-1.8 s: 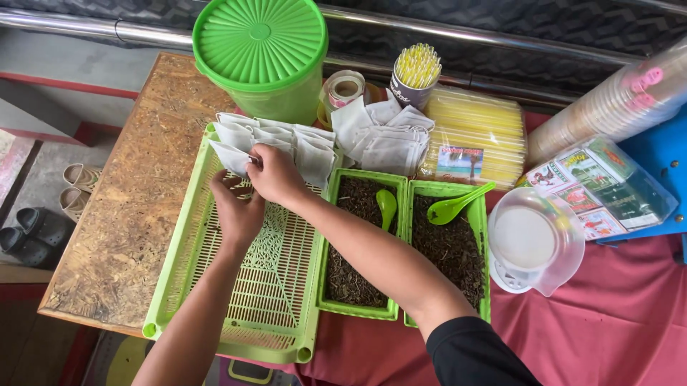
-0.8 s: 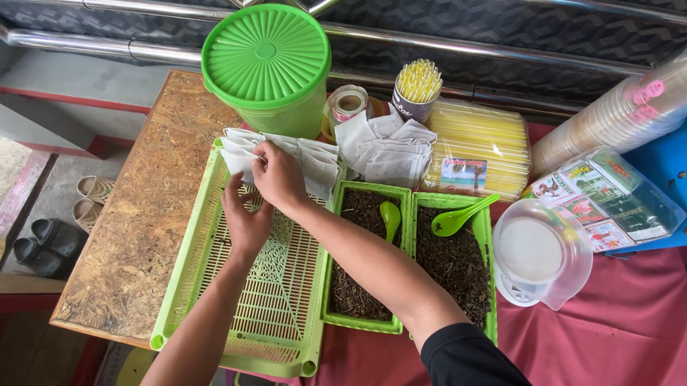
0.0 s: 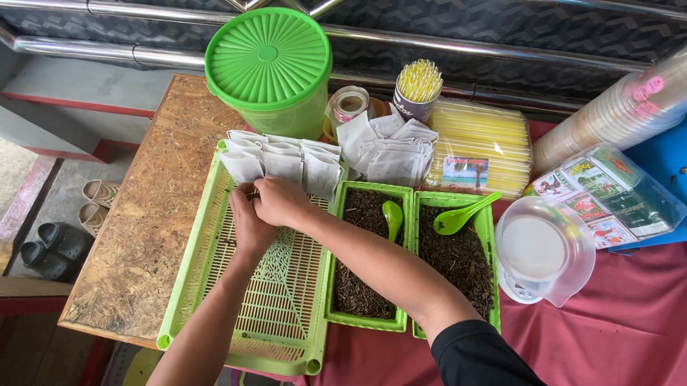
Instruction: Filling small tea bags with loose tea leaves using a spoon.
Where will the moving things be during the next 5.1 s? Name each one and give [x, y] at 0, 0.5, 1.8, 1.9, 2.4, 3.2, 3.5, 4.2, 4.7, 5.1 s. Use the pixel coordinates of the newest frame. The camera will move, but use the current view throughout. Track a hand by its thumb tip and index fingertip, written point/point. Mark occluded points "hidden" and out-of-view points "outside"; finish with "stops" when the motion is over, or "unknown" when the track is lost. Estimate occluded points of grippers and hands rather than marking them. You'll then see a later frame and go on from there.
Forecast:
empty white drawstring tea bag: [394, 166] [394, 166] [394, 166] [394, 166] [394, 166] [394, 166] [394, 166] [394, 166] [394, 166] [412, 174]
left hand: [275, 210]/[251, 188] [268, 199]/[236, 177] [284, 203]/[272, 179] [299, 203]/[290, 179] [393, 241]/[399, 215] [423, 219]/[432, 179] [393, 197]/[386, 175] [391, 196]/[383, 172] [404, 209]/[400, 174] [404, 209]/[406, 171]
right hand: [252, 200]/[258, 196] [252, 183]/[248, 174] [234, 211]/[234, 187] [238, 213]/[237, 189] [305, 219]/[319, 155] [431, 189]/[424, 181] [416, 194]/[409, 190] [419, 180]/[417, 172] [424, 174]/[438, 148] [437, 185]/[433, 181]

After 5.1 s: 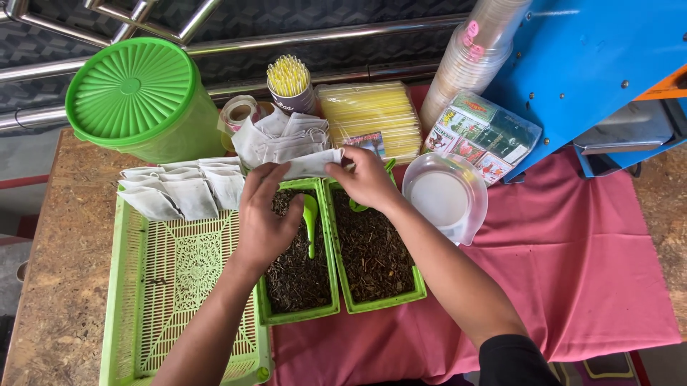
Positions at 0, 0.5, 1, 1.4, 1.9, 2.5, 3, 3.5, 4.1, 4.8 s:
empty white drawstring tea bag: [310, 164] [312, 188] [313, 189] [316, 204] [312, 206] [318, 209] [320, 214] [315, 211] [313, 195] [317, 203]
left hand: [297, 199]/[286, 163] [302, 197]/[303, 193] [298, 199]/[298, 203] [311, 204]/[254, 177] [312, 201]/[310, 202] [318, 203]/[316, 206] [320, 205]/[315, 207] [323, 208]/[316, 212] [305, 208]/[311, 211] [309, 212]/[312, 216]
right hand: [328, 167]/[325, 165] [335, 188]/[341, 185] [333, 194]/[336, 186] [335, 195]/[333, 188] [333, 203]/[342, 197] [328, 208]/[329, 194] [332, 207]/[334, 206] [327, 210]/[328, 208] [333, 206]/[334, 204] [342, 202]/[342, 195]

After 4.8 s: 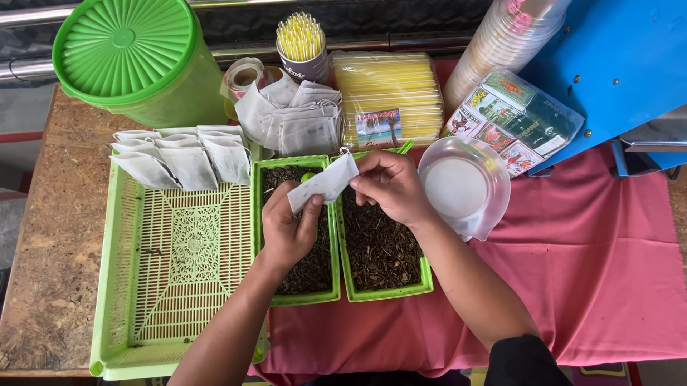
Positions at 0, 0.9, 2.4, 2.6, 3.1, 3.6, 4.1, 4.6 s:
left hand: [315, 194]/[317, 199] [287, 198]/[301, 210] [319, 193]/[318, 202] [333, 188]/[332, 201] [324, 192]/[328, 208] [341, 198]/[339, 212] [325, 194]/[329, 207] [313, 194]/[320, 206]
right hand: [351, 185]/[351, 178] [349, 188]/[354, 184] [345, 198]/[336, 186] [343, 201]/[331, 193] [344, 194]/[337, 189] [342, 196]/[336, 188] [344, 204]/[338, 196] [347, 208]/[346, 196]

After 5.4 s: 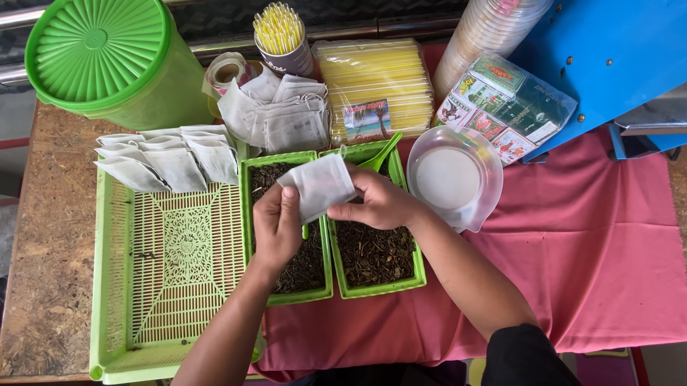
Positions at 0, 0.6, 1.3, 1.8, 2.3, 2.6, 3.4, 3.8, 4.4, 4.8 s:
empty white drawstring tea bag: [319, 184] [320, 183] [324, 193] [326, 197] [325, 189] [330, 192] [336, 205] [340, 203] [333, 193] [331, 188]
left hand: [285, 189]/[308, 202] [319, 197]/[303, 170] [335, 206]/[304, 164] [342, 215]/[318, 169] [291, 184]/[315, 177] [296, 189]/[316, 183] [310, 188]/[330, 190] [290, 179]/[307, 179] [332, 213]/[329, 159] [321, 204]/[328, 174]
right hand: [332, 212]/[314, 193] [328, 202]/[314, 183] [323, 223]/[304, 191] [320, 227]/[311, 219] [321, 215]/[310, 201] [324, 210]/[308, 191] [334, 233]/[324, 222] [335, 207]/[351, 200] [332, 226]/[343, 210] [341, 205]/[336, 177]

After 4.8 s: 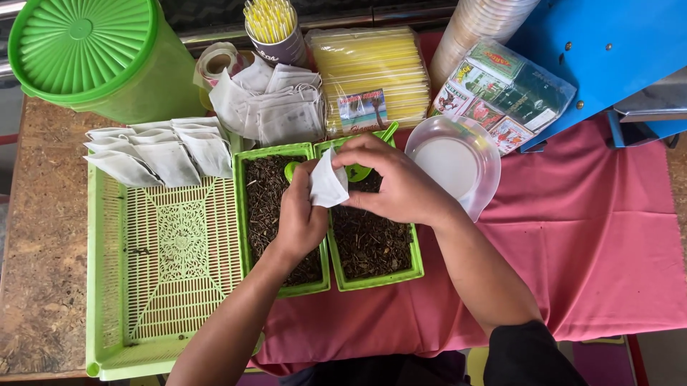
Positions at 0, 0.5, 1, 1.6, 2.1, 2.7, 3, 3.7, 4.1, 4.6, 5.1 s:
empty white drawstring tea bag: [327, 180] [326, 188] [311, 177] [320, 187] [318, 197] [315, 193] [316, 192] [324, 188] [312, 182] [294, 180] [300, 182]
green plastic spoon: [368, 158] [368, 158] [368, 158] [368, 158] [368, 158] [368, 158] [368, 158] [366, 158] [356, 163] [345, 169] [367, 172]
left hand: [318, 197]/[324, 166] [346, 207]/[319, 148] [324, 187]/[300, 152] [335, 203]/[316, 161] [339, 214]/[333, 165] [331, 207]/[328, 177] [332, 201]/[328, 181] [340, 198]/[335, 184] [332, 186]/[324, 176] [314, 181]/[307, 177] [319, 182]/[314, 180]
right hand: [337, 197]/[332, 168] [336, 200]/[339, 197] [367, 171]/[344, 160] [349, 191]/[335, 201] [343, 210]/[311, 195] [330, 213]/[304, 186] [328, 202]/[315, 195] [386, 144]/[389, 120] [361, 147]/[354, 137] [352, 156]/[349, 158] [372, 159]/[367, 156]

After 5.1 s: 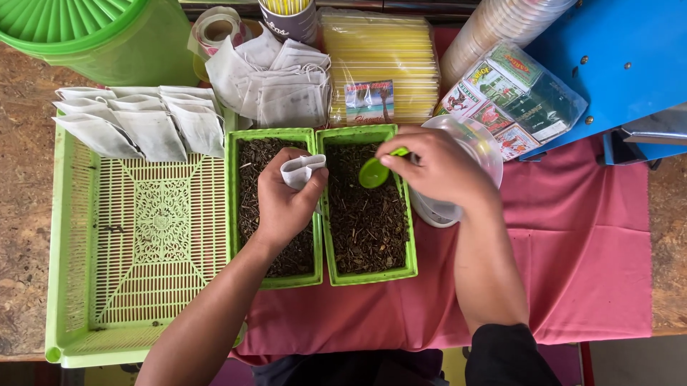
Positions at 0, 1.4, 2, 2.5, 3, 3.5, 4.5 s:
empty white drawstring tea bag: [302, 170] [308, 172] [311, 176] [312, 176] [316, 175] stops
green plastic spoon: [379, 168] [409, 216] [409, 167] [390, 164] [366, 152] [367, 153] [362, 172]
left hand: [322, 173]/[316, 170] [326, 177]/[322, 172] [328, 181]/[324, 175] stops
right hand: [382, 155]/[376, 151] [408, 198]/[403, 202] [409, 152]/[407, 161] [388, 160]/[388, 162] [378, 152]/[374, 150] [370, 153]/[375, 159] [367, 173]/[381, 187]

